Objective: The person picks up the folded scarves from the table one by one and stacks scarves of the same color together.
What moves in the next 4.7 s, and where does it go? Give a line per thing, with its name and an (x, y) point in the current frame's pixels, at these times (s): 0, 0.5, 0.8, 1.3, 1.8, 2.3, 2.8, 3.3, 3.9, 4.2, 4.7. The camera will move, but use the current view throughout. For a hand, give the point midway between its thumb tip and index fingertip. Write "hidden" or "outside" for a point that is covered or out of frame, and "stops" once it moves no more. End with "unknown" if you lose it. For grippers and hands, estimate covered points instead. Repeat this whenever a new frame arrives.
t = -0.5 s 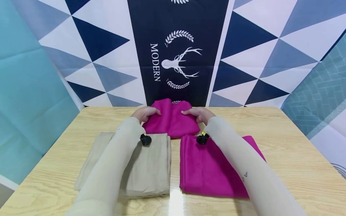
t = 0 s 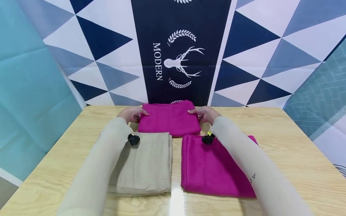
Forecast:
folded magenta scarf: (169, 119) (169, 120) (169, 120) (170, 117) (172, 112) (177, 109) (181, 110) (186, 112) (191, 116) (194, 118) (198, 122)
left hand: (154, 114) (155, 117) (154, 116) (151, 112) (151, 106) (156, 102) (159, 101) (163, 102) (168, 104) (170, 106) (174, 108)
right hand: (195, 113) (196, 115) (195, 115) (195, 111) (200, 104) (210, 99) (212, 101) (221, 103) (227, 106) (229, 107) (233, 110)

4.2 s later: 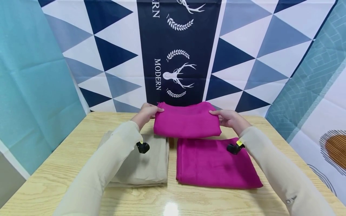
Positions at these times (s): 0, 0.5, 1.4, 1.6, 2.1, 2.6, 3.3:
folded magenta scarf: (187, 121) (190, 124) (198, 128) (200, 129) (203, 131) (208, 134) (213, 142)
left hand: (167, 110) (170, 112) (176, 116) (178, 116) (181, 118) (184, 120) (187, 126)
right hand: (217, 112) (220, 115) (226, 119) (227, 120) (231, 122) (236, 125) (241, 132)

